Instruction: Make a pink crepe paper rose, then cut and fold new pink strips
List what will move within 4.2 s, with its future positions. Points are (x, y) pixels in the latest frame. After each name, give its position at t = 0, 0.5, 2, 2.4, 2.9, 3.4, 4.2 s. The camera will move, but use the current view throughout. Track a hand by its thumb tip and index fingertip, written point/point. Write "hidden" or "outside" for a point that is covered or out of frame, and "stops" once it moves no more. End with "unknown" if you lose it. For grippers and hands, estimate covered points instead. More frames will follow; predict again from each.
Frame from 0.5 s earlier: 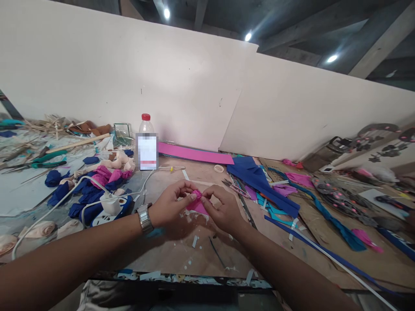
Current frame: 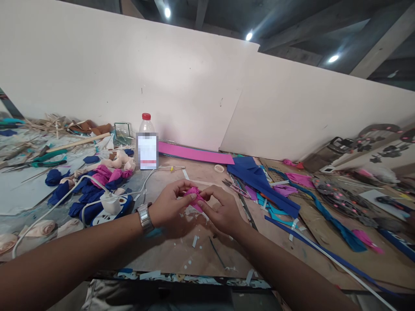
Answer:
pink crepe paper rose: (195, 197) (196, 197) (200, 192) (200, 189) (198, 194) (201, 189) (199, 193)
left hand: (200, 195)/(199, 191) (201, 194)/(202, 193) (194, 188)/(193, 190) (193, 187)/(190, 193) (195, 190)/(191, 197) (194, 189)/(193, 194) (193, 191)/(192, 193)
right hand: (199, 200)/(200, 200) (201, 198)/(202, 198) (206, 193)/(206, 186) (206, 194)/(208, 190) (203, 199)/(205, 197) (206, 193)/(210, 188) (199, 202)/(206, 198)

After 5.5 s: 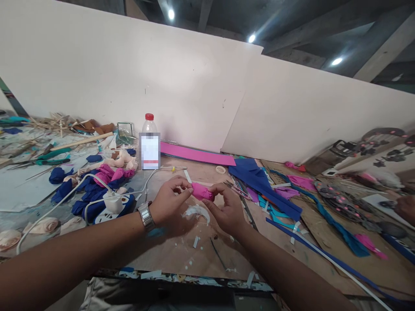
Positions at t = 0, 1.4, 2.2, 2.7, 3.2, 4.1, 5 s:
pink crepe paper rose: (202, 192) (200, 201) (199, 203) (197, 203) (196, 203) (198, 202) (197, 207)
left hand: (193, 188)/(192, 192) (203, 199)/(207, 193) (203, 199)/(205, 195) (199, 192)/(201, 194) (199, 190)/(200, 193) (203, 198)/(204, 194) (199, 200)/(206, 182)
right hand: (205, 198)/(209, 195) (204, 198)/(206, 200) (203, 199)/(205, 202) (203, 202)/(204, 204) (202, 204)/(204, 206) (203, 199)/(205, 202) (199, 204)/(200, 196)

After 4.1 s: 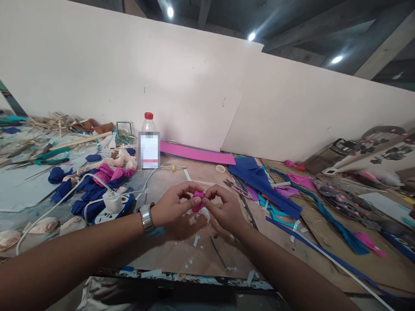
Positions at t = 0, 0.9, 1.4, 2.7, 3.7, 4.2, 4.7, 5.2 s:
pink crepe paper rose: (198, 201) (197, 206) (196, 207) (200, 196) (202, 198) (203, 202) (204, 200) (207, 195)
left hand: (203, 197)/(204, 193) (199, 198)/(206, 181) (197, 217)/(206, 181) (206, 202)/(204, 212) (205, 207)/(204, 217) (203, 211)/(204, 224) (204, 212)/(203, 223) (203, 200)/(202, 206)
right hand: (203, 198)/(205, 200) (199, 203)/(200, 195) (195, 213)/(194, 203) (197, 202)/(199, 199) (197, 203)/(197, 204) (195, 207)/(199, 209) (196, 205)/(200, 208) (200, 196)/(201, 199)

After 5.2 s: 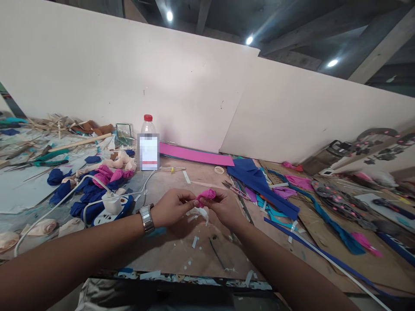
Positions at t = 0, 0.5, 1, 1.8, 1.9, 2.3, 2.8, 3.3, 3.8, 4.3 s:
pink crepe paper rose: (206, 196) (201, 193) (197, 192) (200, 195) (200, 196) (196, 192) (196, 189) (197, 189) (198, 192) (197, 188)
left hand: (202, 201)/(201, 207) (199, 194)/(197, 199) (199, 193)/(197, 198) (201, 197)/(197, 203) (201, 198)/(197, 206) (199, 193)/(196, 199) (199, 192)/(195, 199) (201, 198)/(198, 200) (201, 200)/(201, 204) (197, 192)/(193, 204)
right hand: (199, 198)/(200, 200) (197, 198)/(198, 202) (197, 200)/(197, 203) (198, 198)/(198, 198) (198, 198)/(197, 197) (201, 194)/(199, 192) (199, 200)/(195, 198) (198, 199)/(198, 198) (198, 200)/(205, 195) (198, 200)/(196, 197)

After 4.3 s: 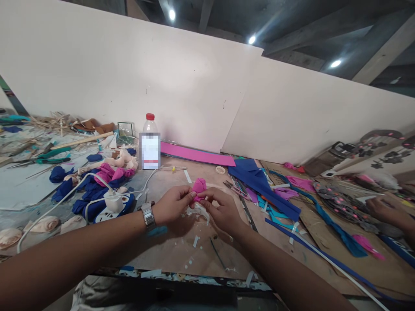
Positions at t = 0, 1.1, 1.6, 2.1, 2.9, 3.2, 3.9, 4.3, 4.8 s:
pink crepe paper rose: (198, 188) (201, 192) (202, 193) (203, 195) (200, 203) (202, 203) (203, 199) (205, 199) (208, 200)
left hand: (198, 192)/(194, 204) (201, 203)/(196, 210) (202, 202)/(200, 210) (201, 201)/(200, 211) (195, 200)/(196, 211) (197, 197)/(195, 206) (200, 198)/(198, 195) (201, 201)/(202, 197) (202, 203)/(203, 201)
right hand: (199, 200)/(197, 197) (200, 199)/(202, 198) (199, 199)/(200, 204) (198, 200)/(198, 203) (196, 211)/(196, 199) (197, 207)/(198, 202) (200, 204)/(200, 203) (202, 203)/(203, 202) (202, 205)/(204, 203)

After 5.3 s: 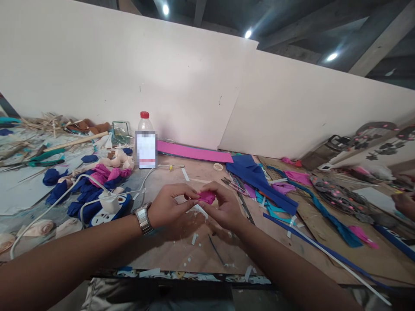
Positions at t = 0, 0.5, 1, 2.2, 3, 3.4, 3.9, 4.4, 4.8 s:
left hand: (199, 200)/(199, 200) (197, 199)/(198, 200) (196, 197)/(195, 195) (168, 171)/(165, 165) (193, 184)/(192, 194) (195, 193)/(192, 193) (196, 194)/(195, 194) (196, 194)/(192, 195) (197, 202)/(196, 203)
right hand: (200, 201)/(200, 194) (199, 200)/(199, 198) (198, 199)/(198, 196) (196, 195)/(196, 195) (196, 192)/(196, 188) (194, 195)/(195, 194) (195, 196)/(195, 195) (193, 197)/(194, 194) (193, 199)/(196, 198)

